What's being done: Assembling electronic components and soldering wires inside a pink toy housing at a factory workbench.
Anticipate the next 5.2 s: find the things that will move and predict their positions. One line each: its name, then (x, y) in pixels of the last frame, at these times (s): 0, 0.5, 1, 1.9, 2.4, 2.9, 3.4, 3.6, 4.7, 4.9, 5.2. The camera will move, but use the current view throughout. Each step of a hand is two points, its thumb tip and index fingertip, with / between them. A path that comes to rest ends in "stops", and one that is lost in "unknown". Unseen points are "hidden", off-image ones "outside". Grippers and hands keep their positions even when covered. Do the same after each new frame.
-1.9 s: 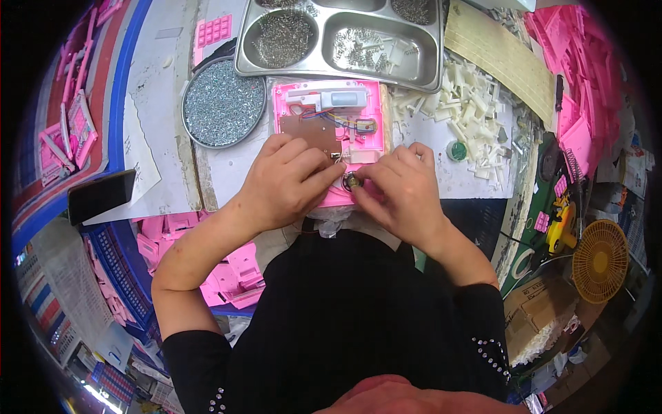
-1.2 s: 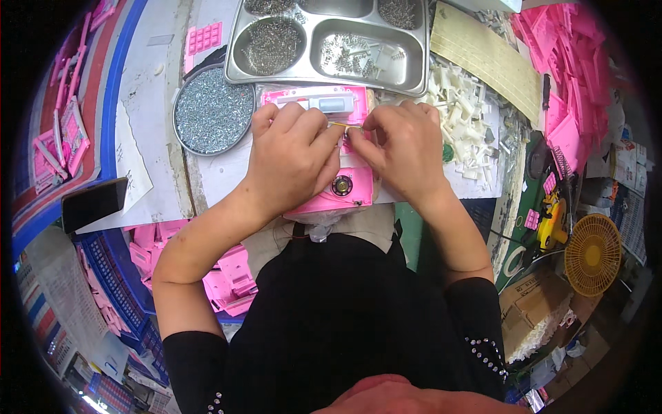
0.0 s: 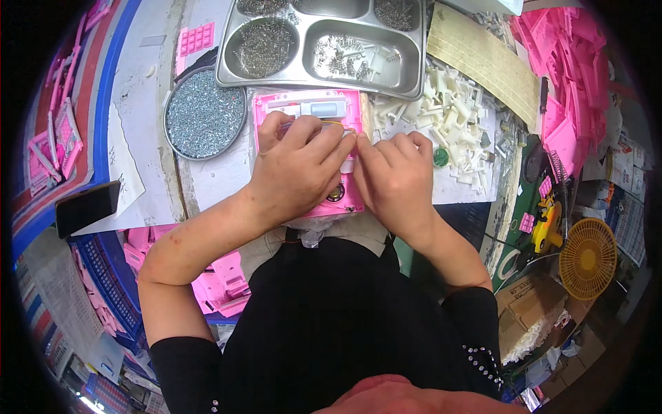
left hand: (334, 163)/(352, 137) (335, 166)/(348, 140) (334, 165)/(347, 140) (331, 161)/(340, 136) (330, 162)/(338, 136) (329, 160)/(343, 136) stops
right hand: (358, 160)/(357, 142) (357, 160)/(355, 142) (359, 141)/(365, 134) (362, 142)/(360, 132) (361, 142)/(358, 131) (362, 142)/(361, 128) (361, 144)/(357, 132) (361, 144)/(359, 131) (360, 147)/(365, 143) (358, 147)/(363, 143) (364, 145)/(373, 141)

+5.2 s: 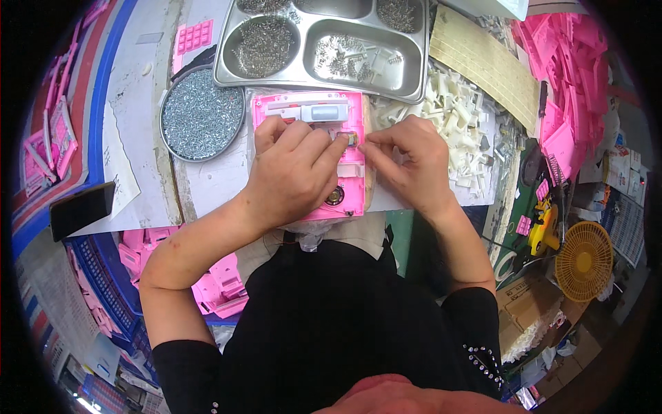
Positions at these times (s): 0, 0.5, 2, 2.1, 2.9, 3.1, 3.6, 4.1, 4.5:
left hand: (329, 163)/(344, 140) (330, 163)/(343, 139) (333, 162)/(349, 138) (332, 163)/(354, 138) (302, 169)/(310, 155) (313, 166)/(325, 147) (317, 156)/(335, 130) (311, 156)/(331, 129) (331, 186)/(354, 155)
right hand: (364, 148)/(374, 144) (359, 145)/(367, 142) (357, 140)/(368, 136) (360, 153)/(367, 146) (348, 160)/(344, 144) (348, 152)/(347, 131) (575, 98)/(576, 93) (571, 128)/(571, 119) (619, 151)/(618, 144)

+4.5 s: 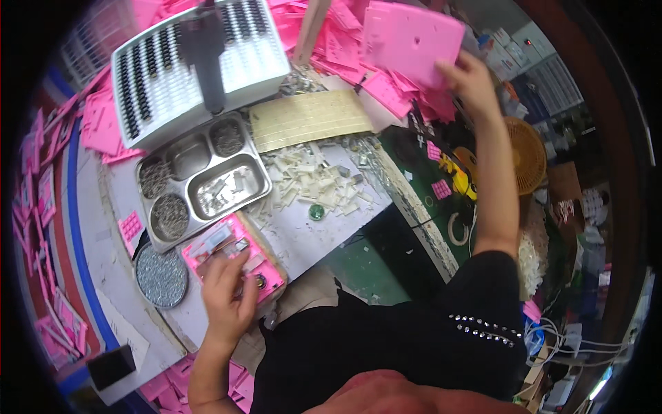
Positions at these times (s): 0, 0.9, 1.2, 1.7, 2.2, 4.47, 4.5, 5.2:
pink plastic back cover: (412, 43) (132, 237) (217, 248) (237, 264) (236, 266) (234, 266) (235, 265) (231, 269)
left hand: (249, 277)/(245, 251) (124, 265)/(89, 250) (203, 274)/(162, 248) (224, 284)/(195, 260) (225, 295)/(202, 279) (197, 257)/(192, 264) (197, 256)/(192, 264) (201, 234)/(199, 238)
right hand: (434, 62)/(433, 58) (181, 219)/(159, 193) (264, 257)/(249, 210) (278, 269)/(262, 231) (272, 273)/(250, 242) (160, 224)/(165, 213) (166, 216)/(173, 206) (238, 205)/(242, 207)

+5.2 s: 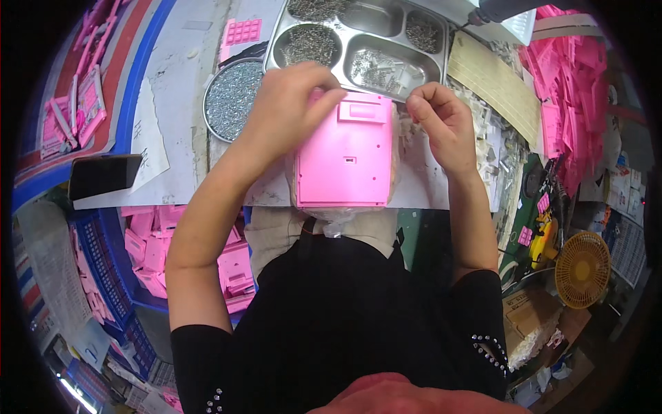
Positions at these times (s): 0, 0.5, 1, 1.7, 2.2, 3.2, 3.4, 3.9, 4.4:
gray electric screwdriver: (502, 8) (502, 8) (502, 8) (502, 8) hidden hidden hidden (519, 75) (491, 155)
left hand: (344, 92)/(332, 94) (378, 99)/(369, 93) (383, 148)/(382, 137) (326, 125)/(322, 123) (351, 179)/(360, 170) (253, 98)/(247, 93) (249, 97)/(240, 98) (314, 147)/(304, 143) (343, 172)/(338, 162)
right hand: (410, 99)/(406, 104) (423, 111)/(421, 113) (397, 124)/(389, 122) (381, 143)/(386, 141) (388, 151)/(392, 132) (496, 68)/(510, 49) outside (462, 119)/outside (382, 199)/(394, 87)

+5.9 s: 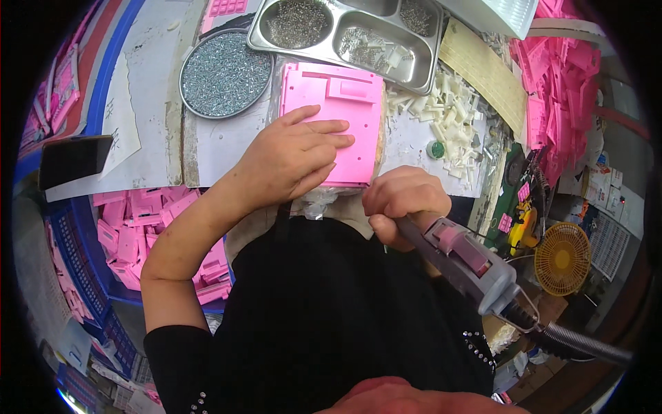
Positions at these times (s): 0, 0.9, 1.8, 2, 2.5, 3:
gray electric screwdriver: (460, 261) (484, 164) (512, 89) (477, 95) (463, 49) (378, 10)
left hand: (328, 161)/(323, 162) (329, 165)/(324, 161) (320, 145)/(327, 137) (316, 138)/(317, 131) (292, 127)/(287, 124) (302, 148)/(297, 146)
right hand: (369, 212)/(389, 206) (368, 129)/(398, 135) (456, 109)/(457, 30) (390, 134)/(395, 64) (358, 53)/(374, 8) (275, 41)/(282, 22)

